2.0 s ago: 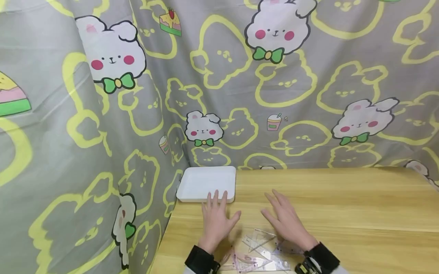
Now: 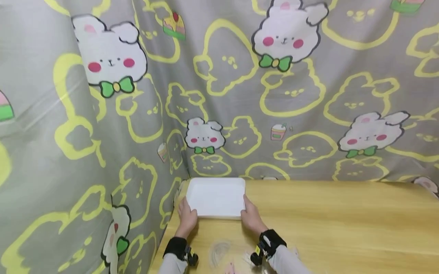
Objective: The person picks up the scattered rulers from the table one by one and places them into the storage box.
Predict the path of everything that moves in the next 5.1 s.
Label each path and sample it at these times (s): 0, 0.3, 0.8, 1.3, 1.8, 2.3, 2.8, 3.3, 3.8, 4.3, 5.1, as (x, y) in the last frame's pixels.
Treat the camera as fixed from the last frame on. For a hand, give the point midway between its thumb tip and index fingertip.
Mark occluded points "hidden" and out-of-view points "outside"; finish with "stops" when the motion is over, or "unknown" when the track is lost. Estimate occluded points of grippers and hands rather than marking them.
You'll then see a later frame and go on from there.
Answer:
white plastic storage tray: (216, 198) (224, 199) (233, 203) (242, 204) (253, 206) (262, 207) (268, 206) stops
small clear triangle ruler: (260, 260) (260, 260) (260, 260) (260, 260) (260, 260) (260, 260) (260, 260) (260, 260) (260, 260) (265, 257) (271, 252)
left hand: (193, 204) (200, 207) (209, 210) (218, 211) (228, 212) (236, 214) (243, 213) (247, 212) (265, 249) (270, 261) (270, 253)
right hand: (250, 202) (259, 206) (270, 210) (281, 212) (294, 214) (303, 216) (310, 215) (311, 210) (275, 246) (272, 260) (281, 256)

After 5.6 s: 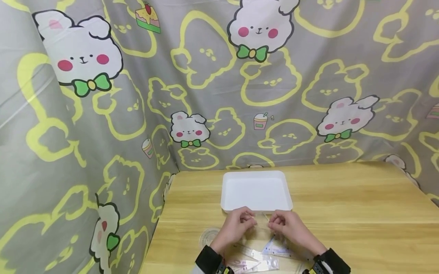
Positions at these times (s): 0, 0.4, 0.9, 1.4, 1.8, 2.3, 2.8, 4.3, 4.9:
small clear triangle ruler: (261, 222) (268, 206) (270, 196) (274, 192) (279, 199) stops
left hand: (261, 221) (269, 208) (270, 196) (276, 190) (278, 193) stops
right hand: (273, 226) (276, 204) (279, 195) (284, 191) (287, 195) (288, 195) (287, 191) unknown

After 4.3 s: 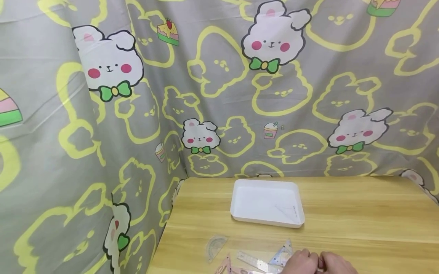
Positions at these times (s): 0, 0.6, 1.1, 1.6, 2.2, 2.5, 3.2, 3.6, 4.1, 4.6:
clear straight ruler: hidden hidden (311, 258) (308, 257) (279, 216) (271, 207) (257, 206) (256, 206) (255, 207) (251, 215)

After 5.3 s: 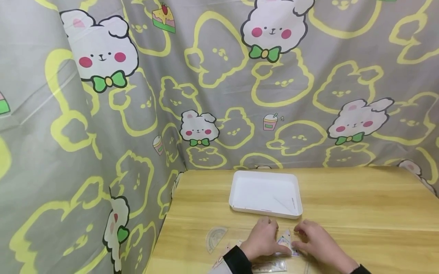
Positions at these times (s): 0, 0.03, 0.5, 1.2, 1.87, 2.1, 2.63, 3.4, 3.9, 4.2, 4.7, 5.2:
blue-patterned clear triangle ruler: (285, 244) (285, 244) (286, 242) (289, 236) (286, 207) (283, 198) (279, 192) (275, 201) (277, 201) (278, 201) stops
left hand: (289, 244) (290, 246) (291, 248) (295, 231) (287, 201) (283, 194) (280, 188) (276, 201) (277, 208) (278, 210) (277, 205) (291, 242)
right hand: (298, 240) (298, 241) (297, 249) (299, 237) (296, 203) (293, 191) (283, 183) (279, 192) (283, 195) (284, 196) (283, 202) (291, 233)

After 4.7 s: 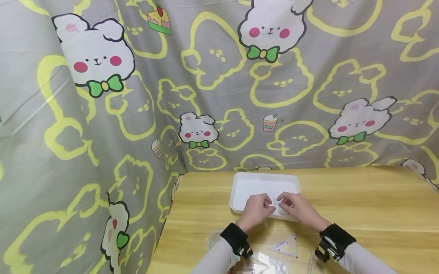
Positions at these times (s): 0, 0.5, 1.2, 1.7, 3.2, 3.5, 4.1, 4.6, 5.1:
blue-dotted clear triangle ruler: (288, 247) (288, 247) (292, 246) (293, 247) (278, 216) (274, 207) (269, 200) stops
left hand: (278, 207) (293, 245) (298, 255) (298, 254) (280, 209) (273, 201) (270, 199) (264, 195) (264, 199)
right hand: (284, 204) (292, 236) (298, 253) (299, 251) (290, 218) (287, 205) (277, 191) (271, 188) (271, 190)

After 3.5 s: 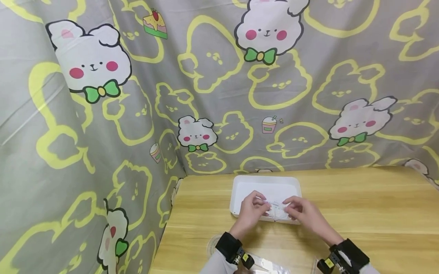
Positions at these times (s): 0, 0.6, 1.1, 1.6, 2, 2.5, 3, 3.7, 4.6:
blue-dotted clear triangle ruler: (275, 210) (269, 203) (266, 202) (266, 202) (267, 204) (267, 206) stops
left hand: (274, 204) (270, 202) (264, 198) (265, 202) (265, 203) (266, 205) (264, 202) (284, 236) outside
right hand: (288, 209) (278, 194) (271, 191) (272, 193) (273, 194) (275, 195) (278, 194) (303, 246) outside

